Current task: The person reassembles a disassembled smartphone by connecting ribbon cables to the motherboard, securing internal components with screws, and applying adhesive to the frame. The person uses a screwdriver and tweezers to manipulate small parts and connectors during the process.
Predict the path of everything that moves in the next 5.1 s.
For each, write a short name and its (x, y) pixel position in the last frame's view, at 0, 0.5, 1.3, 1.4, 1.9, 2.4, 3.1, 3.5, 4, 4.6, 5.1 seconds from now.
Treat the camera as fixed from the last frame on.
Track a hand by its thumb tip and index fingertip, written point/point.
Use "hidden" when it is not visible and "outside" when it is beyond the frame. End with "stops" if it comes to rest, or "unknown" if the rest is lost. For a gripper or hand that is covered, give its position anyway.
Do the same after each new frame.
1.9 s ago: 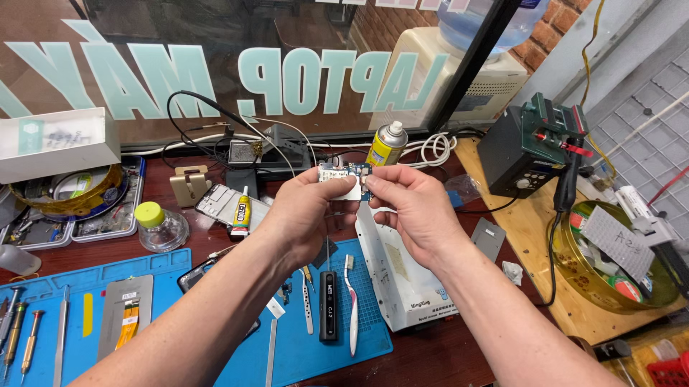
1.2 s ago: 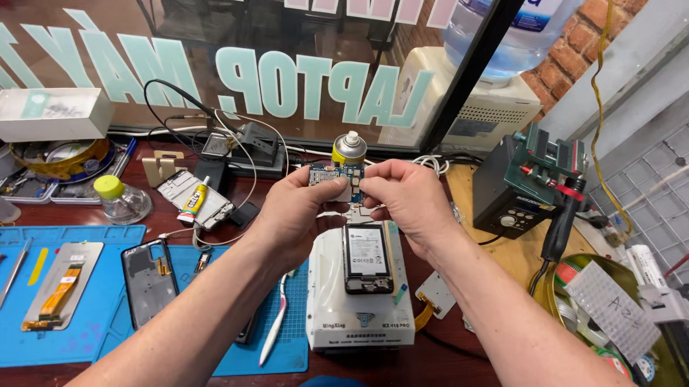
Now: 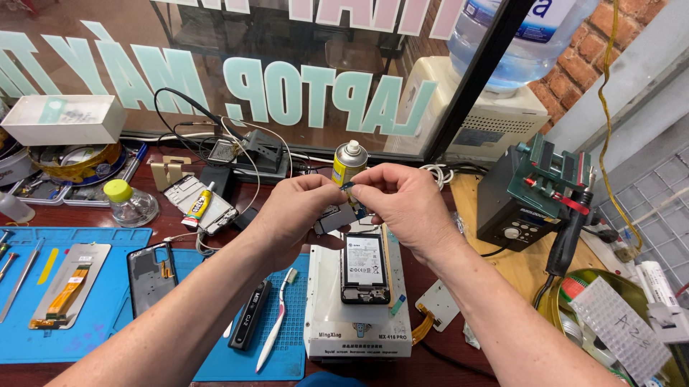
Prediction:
blue phone motherboard: (339, 212) (343, 207) (356, 205) (363, 206) (363, 202) (382, 202) (360, 220) (361, 220) (364, 214) (365, 212) (378, 194)
left hand: (346, 196)/(346, 201) (342, 187)/(346, 190) (348, 213)/(366, 222) (354, 206)/(364, 216) (355, 210)/(356, 210) (345, 231)/(342, 226) (341, 240)/(332, 217) (343, 237)/(334, 218) (343, 238)/(334, 217) (340, 242)/(330, 209) (341, 241)/(330, 205)
right hand: (354, 189)/(350, 186) (367, 198)/(361, 194) (381, 198)/(376, 194) (381, 198)/(376, 195) (387, 205)/(384, 203) (398, 205)/(397, 200) (376, 214)/(371, 208) (377, 214)/(372, 209) (383, 210)/(379, 206) (383, 210)/(379, 205) (398, 197)/(396, 192)

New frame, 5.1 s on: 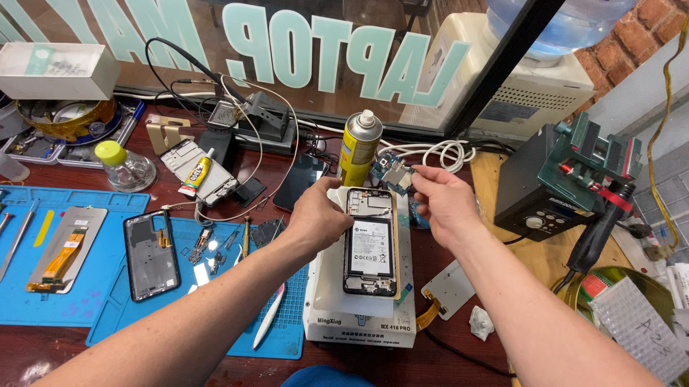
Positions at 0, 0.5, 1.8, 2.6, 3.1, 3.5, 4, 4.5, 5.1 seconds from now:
blue phone motherboard: (393, 172) (388, 172) (369, 203) stops
left hand: (348, 224)/(338, 182) (349, 226)/(339, 182) (348, 224)/(347, 184) (349, 227)/(350, 188) stops
right hand: (415, 178)/(413, 171) (408, 174)/(406, 169) (388, 198)/(383, 190) (388, 200)/(387, 190) (387, 202)/(386, 193) (385, 202)/(387, 190) (388, 202)/(383, 192) (387, 205)/(385, 194) (386, 206)/(371, 193)

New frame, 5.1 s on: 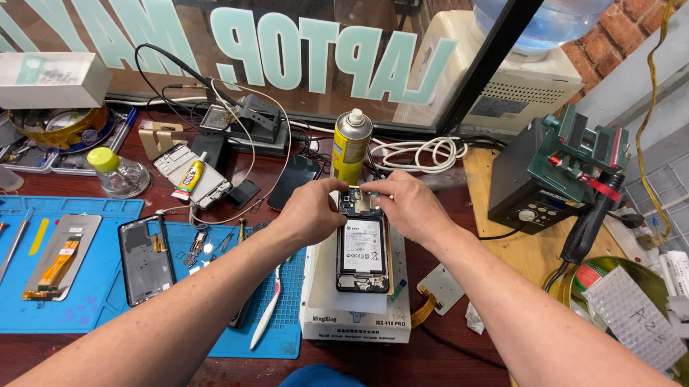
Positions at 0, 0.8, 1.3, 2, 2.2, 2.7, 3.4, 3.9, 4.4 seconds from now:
left hand: (341, 223)/(343, 188) (345, 222)/(360, 199) (342, 226)/(356, 200) (340, 224)/(359, 198) (343, 224)/(358, 198) (342, 223)/(360, 197) stops

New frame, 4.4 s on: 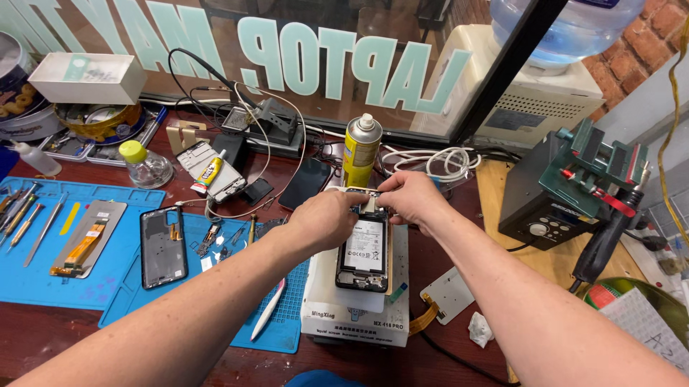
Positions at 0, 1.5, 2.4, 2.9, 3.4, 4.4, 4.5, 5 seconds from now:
left hand: (352, 218)/(366, 200) (354, 219)/(361, 197) (350, 218)/(360, 199) (353, 225)/(360, 204) (354, 224)/(361, 208) (222, 220)/(220, 229) (213, 231)/(219, 232) (228, 257)/(220, 249)
right hand: (377, 201)/(379, 195) (378, 202)/(380, 195) (376, 201)/(378, 194) (378, 201)/(379, 194) (378, 202)/(380, 195) (324, 172)/(324, 168) (311, 168)/(316, 178) (285, 191)/(288, 195)

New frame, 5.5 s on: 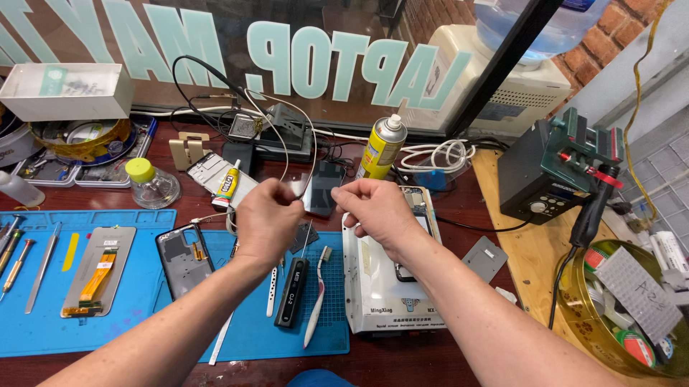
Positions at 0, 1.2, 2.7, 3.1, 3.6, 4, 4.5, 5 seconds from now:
small blue charging board: (300, 201) (436, 270) (434, 267) (435, 267) (438, 268) (443, 268) stops
left hand: (299, 201)/(291, 200) (430, 285)/(423, 277) (424, 277)/(421, 268) (430, 270)/(421, 264) (437, 280)/(436, 275) (442, 279)/(436, 274) (439, 274)/(443, 265) (438, 274)/(441, 267)
right hand: (334, 194)/(334, 200) (448, 279)/(447, 275) (443, 273)/(445, 273) (442, 273)/(446, 272) (443, 269)/(451, 272) (452, 257)/(451, 261) stops

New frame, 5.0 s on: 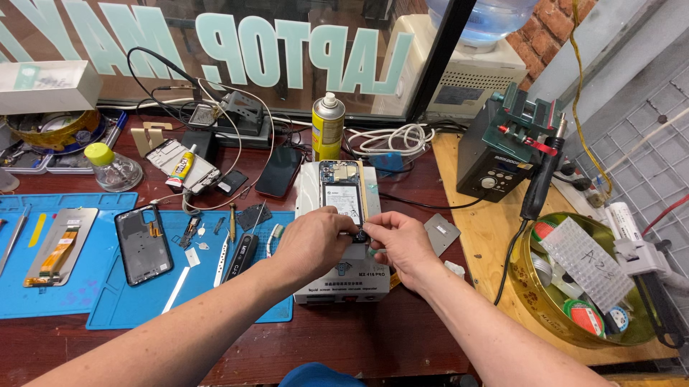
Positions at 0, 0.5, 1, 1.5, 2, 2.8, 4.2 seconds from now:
left hand: (345, 237)/(353, 232) (344, 237)/(352, 231) (347, 241)/(339, 230) (345, 236)/(356, 230) (345, 238)/(356, 231) (344, 241)/(355, 233) (217, 251)/(215, 257)
right hand: (366, 227)/(367, 227) (366, 225)/(367, 225) (364, 227)/(367, 226) (367, 224)/(366, 225) (366, 225)/(366, 226) (362, 188)/(365, 188) (354, 173)/(352, 182)

